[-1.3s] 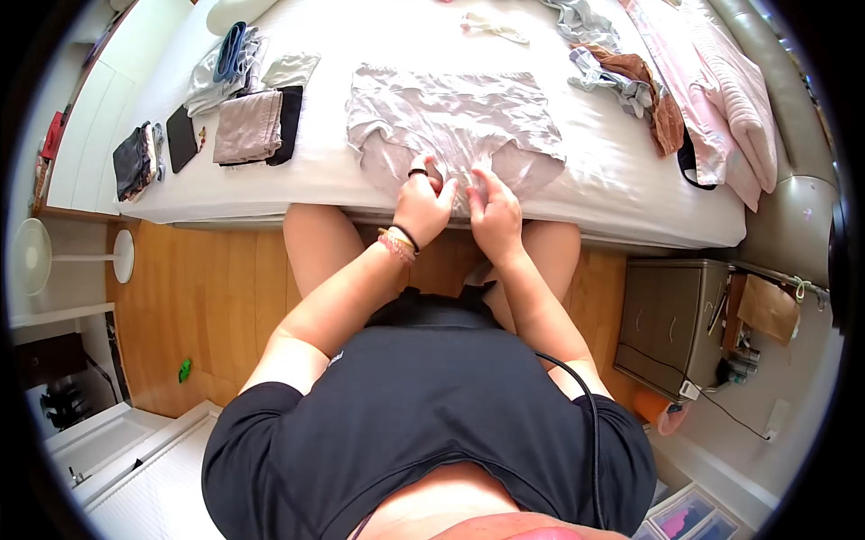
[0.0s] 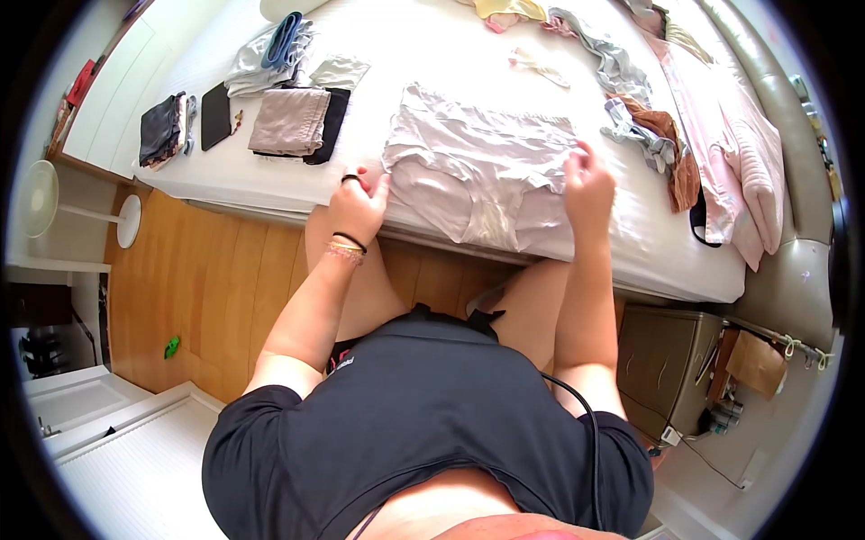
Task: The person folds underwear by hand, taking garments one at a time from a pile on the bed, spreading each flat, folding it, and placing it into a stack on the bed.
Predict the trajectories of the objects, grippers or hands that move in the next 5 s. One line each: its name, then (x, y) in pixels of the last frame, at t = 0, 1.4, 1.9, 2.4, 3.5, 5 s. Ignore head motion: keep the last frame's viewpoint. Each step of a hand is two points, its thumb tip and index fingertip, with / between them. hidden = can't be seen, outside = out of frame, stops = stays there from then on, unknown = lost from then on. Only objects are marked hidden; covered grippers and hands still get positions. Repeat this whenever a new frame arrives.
pale lilac underwear: (480, 169) (463, 170) (497, 164) (501, 149) (520, 177) (518, 188)
left hand: (388, 182)/(365, 172) (373, 145)/(368, 145) (378, 162)/(375, 160) (385, 163)/(383, 167) (510, 183)/(514, 151) (588, 133)/(562, 112)
right hand: (573, 154)/(575, 142) (460, 119)/(452, 106) (368, 103)/(383, 105) (393, 100)/(394, 96) (516, 121)/(517, 102) (572, 194)/(572, 197)

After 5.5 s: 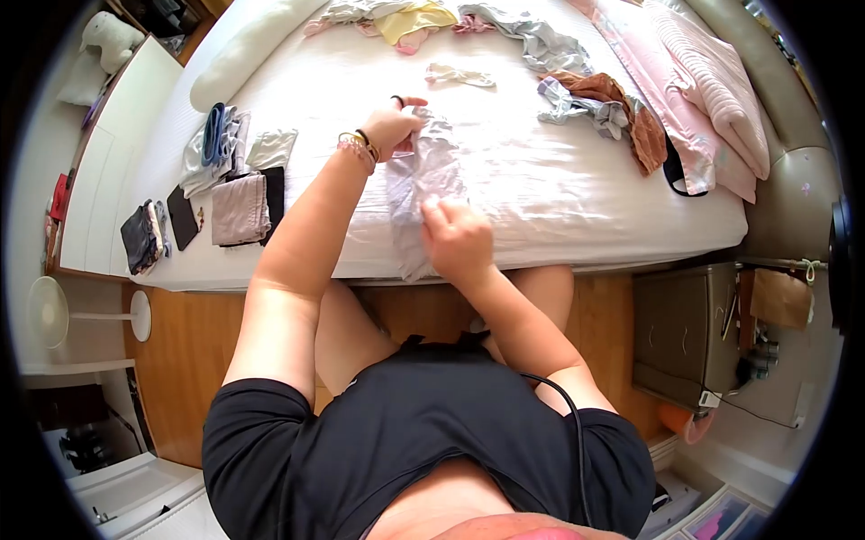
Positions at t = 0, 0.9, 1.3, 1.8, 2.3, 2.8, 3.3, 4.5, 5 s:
pale lilac underwear: (427, 182) (417, 218) (411, 212) (412, 220) (412, 192) (412, 181) (401, 200) (206, 213) (223, 211)
left hand: (421, 126)/(427, 106) (428, 187)/(431, 156) (394, 271)/(422, 238) (394, 200)/(400, 204) (405, 198)/(376, 173) (433, 202)/(426, 163) (427, 240)/(426, 203) (253, 205)/(238, 197) unknown
right hand: (429, 221)/(429, 204) (470, 281)/(456, 268) (465, 248)/(444, 236) (459, 205)/(456, 205) (450, 169)/(462, 170) (425, 194)/(440, 157) (442, 212)/(461, 178) (446, 201)/(441, 198) (598, 124)/(612, 112)

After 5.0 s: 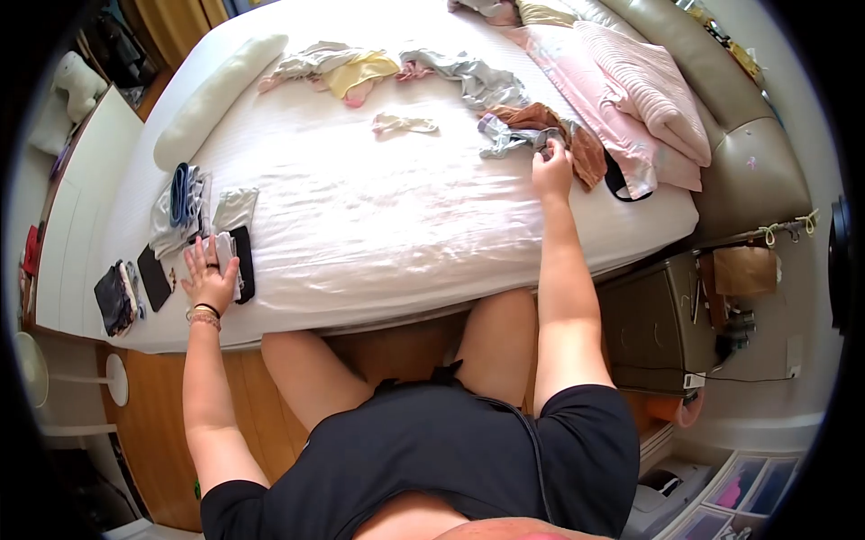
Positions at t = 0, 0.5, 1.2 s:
pale lilac underwear: (198, 270) (213, 269) (176, 307)
gray underwear: (538, 138) (543, 78) (339, 193)
right hand: (536, 152)/(548, 139) (571, 21)/(564, 22) (434, 109)/(433, 103)

